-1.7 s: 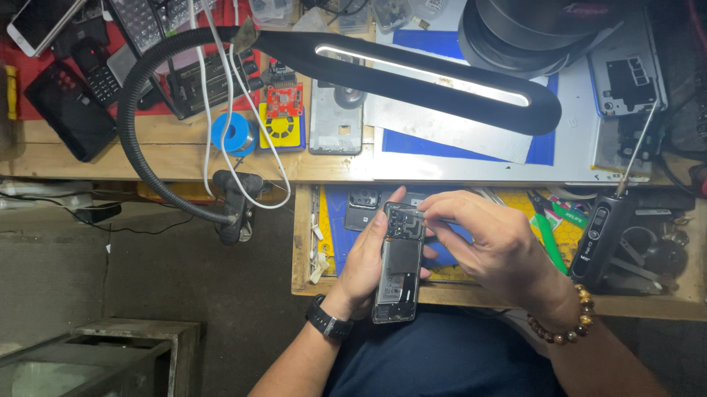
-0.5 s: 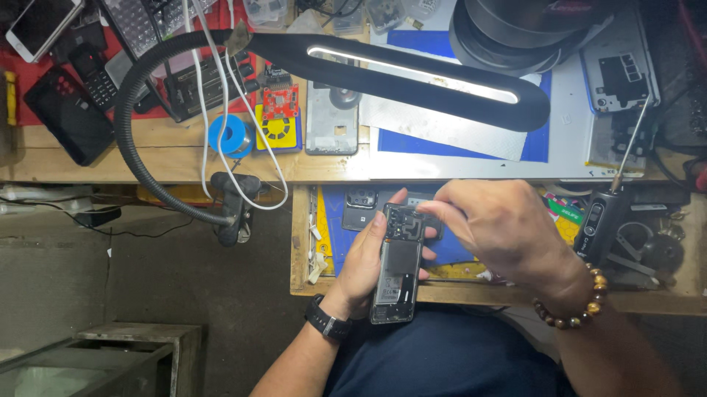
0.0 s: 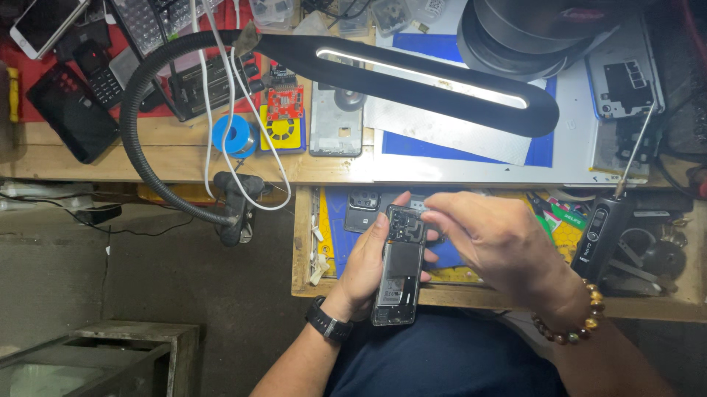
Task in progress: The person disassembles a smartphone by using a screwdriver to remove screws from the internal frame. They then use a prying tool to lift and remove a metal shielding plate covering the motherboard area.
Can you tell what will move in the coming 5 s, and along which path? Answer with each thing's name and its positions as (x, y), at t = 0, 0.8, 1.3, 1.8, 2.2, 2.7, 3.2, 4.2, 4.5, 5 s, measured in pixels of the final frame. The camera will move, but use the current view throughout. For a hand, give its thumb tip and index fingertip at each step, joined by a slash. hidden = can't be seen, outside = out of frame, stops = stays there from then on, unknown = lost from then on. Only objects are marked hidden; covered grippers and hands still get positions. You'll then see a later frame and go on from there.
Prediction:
precision screwdriver: (429, 213) (420, 217) (426, 227) (429, 223) (429, 220) (464, 229) (454, 235) (430, 215) stops
right hand: (428, 226)/(424, 205) (425, 226)/(419, 208) (425, 236)/(411, 215) (425, 240)/(419, 212) (429, 237)/(426, 212) (472, 241)/(468, 227) (464, 249)/(459, 235) (434, 229)/(432, 211) (433, 228)/(430, 214) (430, 225)/(426, 203)

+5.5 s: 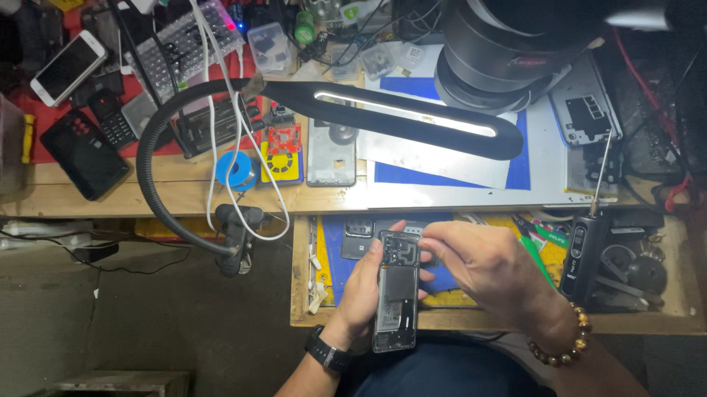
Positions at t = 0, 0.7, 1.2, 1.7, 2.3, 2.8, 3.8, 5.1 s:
opened smartphone with exposed internals: (397, 290) (409, 300) (406, 298) (407, 298) (405, 296) (393, 290) (394, 284) (388, 283)
precision screwdriver: (422, 239) (437, 246) (440, 246) (441, 246) (434, 246) (455, 252) (445, 243) (413, 269)
left hand: (373, 239)/(403, 224) (387, 246)/(415, 230) (384, 244)/(412, 229) (385, 243)/(413, 229) (384, 242)/(411, 228) (366, 240)/(398, 223) (361, 236)/(393, 219) (351, 237)/(403, 241)
right hand: (427, 253)/(424, 235) (444, 259)/(446, 247) (444, 259)/(444, 243) (442, 260)/(441, 241) (441, 257)/(437, 239) (464, 264)/(461, 250) (447, 252)/(447, 241) (423, 279)/(424, 268)

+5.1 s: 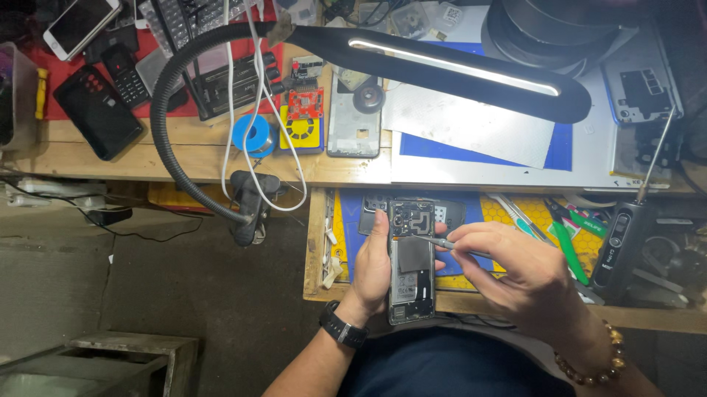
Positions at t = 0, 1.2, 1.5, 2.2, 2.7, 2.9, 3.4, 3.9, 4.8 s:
precision screwdriver: (446, 245) (455, 204) (451, 206) (461, 215) (433, 236) (410, 236) (401, 232) (454, 217) (419, 234)
left hand: (374, 210)/(430, 217) (380, 210)/(436, 218) (387, 212)/(440, 223) (379, 212)/(432, 220) (375, 213)/(425, 224) (371, 218)/(416, 227) (380, 219)/(412, 241) (377, 210)/(427, 217) (378, 216)/(419, 229)
right hand: (456, 256)/(459, 244) (443, 218)/(450, 202) (442, 217)/(449, 207) (453, 224)/(456, 214) (429, 247)/(427, 236) (409, 248)/(411, 235) (402, 243)/(409, 232) (445, 225)/(445, 215) (414, 240)/(419, 231)

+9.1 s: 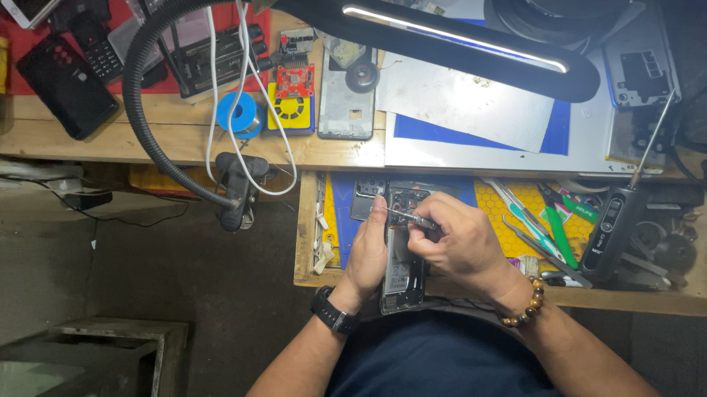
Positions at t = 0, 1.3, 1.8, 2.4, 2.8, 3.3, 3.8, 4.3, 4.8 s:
opened smartphone with exposed internals: (405, 250) (388, 233) (384, 214) (368, 206) (370, 206) (374, 207) (378, 209) stops
precision screwdriver: (418, 221) (468, 227) (452, 238) (457, 255) (457, 253) (457, 251) (456, 255) (461, 258) (454, 261)
left hand: (376, 201)/(416, 217) (338, 201)/(400, 184) (341, 210)/(413, 199) (328, 209)/(393, 192) (331, 210)/(396, 192) (336, 213)/(399, 195) (339, 213)/(403, 203) stops
right hand: (411, 228)/(419, 221) (449, 234)/(453, 218) (436, 252)/(430, 235) (468, 266)/(469, 255) (468, 266)/(473, 259) (453, 260)/(467, 249) (444, 270)/(462, 264) (453, 272)/(463, 256) (455, 279)/(460, 258)

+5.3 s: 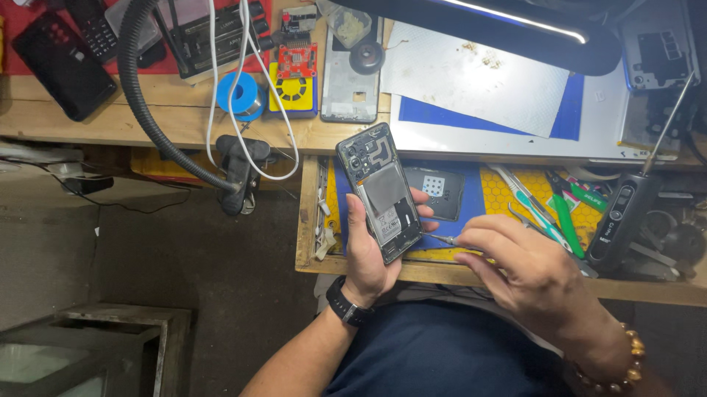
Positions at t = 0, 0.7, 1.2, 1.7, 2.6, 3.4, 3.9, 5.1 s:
opened smartphone with exposed internals: (379, 194) (377, 193) (373, 194) (405, 199) (393, 199) (391, 198) (384, 196) (381, 195)
precision screwdriver: (458, 243) (461, 235) (483, 217) (458, 213) (454, 257) (448, 256) (448, 247) (447, 244)
left hand: (342, 197)/(407, 186) (338, 200)/(401, 181) (342, 202)/(397, 178) (394, 204)/(434, 186) (356, 196)/(423, 181) (358, 197)/(419, 179) (353, 200)/(410, 176) (351, 199)/(406, 173)
right hand: (464, 259)/(465, 240) (463, 251)/(462, 229) (491, 231)/(494, 218) (472, 235)/(471, 224) (462, 272)/(467, 257) (453, 273)/(459, 270) (449, 258)/(454, 240) (453, 264)/(451, 239)

